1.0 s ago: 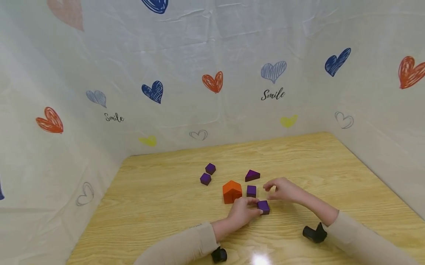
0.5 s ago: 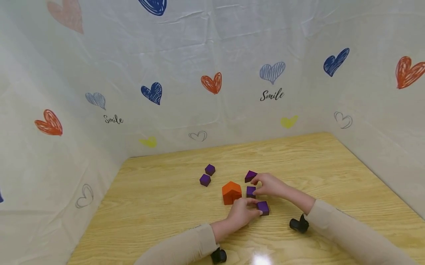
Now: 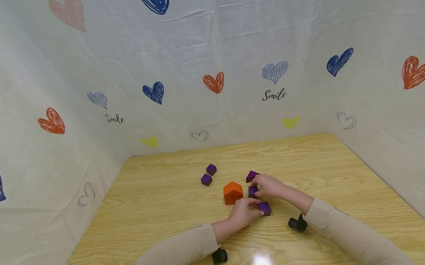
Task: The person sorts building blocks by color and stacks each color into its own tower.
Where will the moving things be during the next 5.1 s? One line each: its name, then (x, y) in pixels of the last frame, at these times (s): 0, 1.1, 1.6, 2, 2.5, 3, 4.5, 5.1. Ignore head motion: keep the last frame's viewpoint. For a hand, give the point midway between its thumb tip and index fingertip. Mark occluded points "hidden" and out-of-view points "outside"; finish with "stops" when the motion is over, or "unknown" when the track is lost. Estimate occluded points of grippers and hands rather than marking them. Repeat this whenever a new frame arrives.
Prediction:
purple cube block: (252, 191) (275, 205) stops
left hand: (262, 211) (262, 211) (262, 210) (262, 211) (262, 210) (262, 209) (203, 177) (203, 183)
right hand: (253, 193) (276, 206) (275, 208) stops

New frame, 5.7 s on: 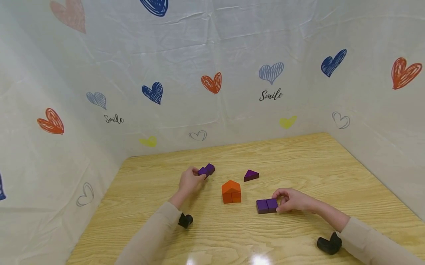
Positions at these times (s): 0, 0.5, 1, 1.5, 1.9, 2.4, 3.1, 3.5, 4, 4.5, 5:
purple cube block: (203, 173) (206, 163) (230, 164) (258, 182) (268, 194) (271, 199) stops
left hand: (200, 176) (203, 165) (227, 167) (255, 185) (266, 196) (270, 202) stops

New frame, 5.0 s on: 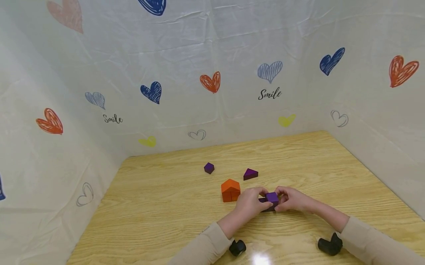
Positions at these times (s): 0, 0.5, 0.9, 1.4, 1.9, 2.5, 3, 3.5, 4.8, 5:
left hand: (270, 202) (270, 201) (268, 194) (256, 175) (230, 158) (211, 160) (209, 166) (209, 167) (204, 169) (203, 168)

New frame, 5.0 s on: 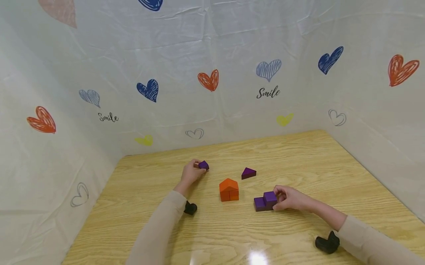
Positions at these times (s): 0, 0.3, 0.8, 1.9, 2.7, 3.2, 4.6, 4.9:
purple cube block: (204, 166) (205, 164) (209, 162) (233, 174) (254, 193) (258, 198) stops
left hand: (201, 168) (202, 166) (206, 164) (231, 176) (253, 196) (257, 201) (258, 204) (257, 207)

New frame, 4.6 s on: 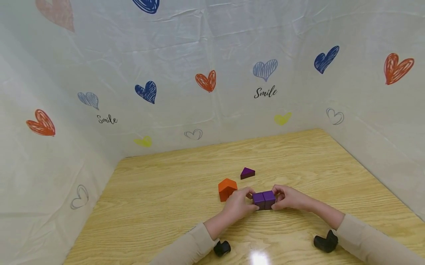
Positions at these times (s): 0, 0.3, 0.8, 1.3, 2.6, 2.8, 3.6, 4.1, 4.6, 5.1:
purple triangular block: (247, 173) (247, 173) (247, 173) (247, 173) (247, 173) (247, 173) (247, 176) (247, 177) (249, 175) (257, 175)
right hand: (273, 206) (274, 206) (273, 205) (271, 206) (261, 174) (251, 171) (247, 177) (249, 179) (250, 177) (258, 176)

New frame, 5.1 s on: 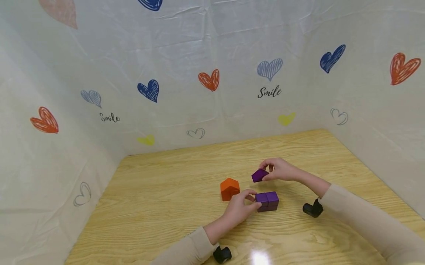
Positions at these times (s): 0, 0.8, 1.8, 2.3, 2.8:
purple triangular block: (260, 175) (267, 190) (266, 195) stops
right hand: (261, 177) (267, 193) (267, 197) (272, 198) (274, 201)

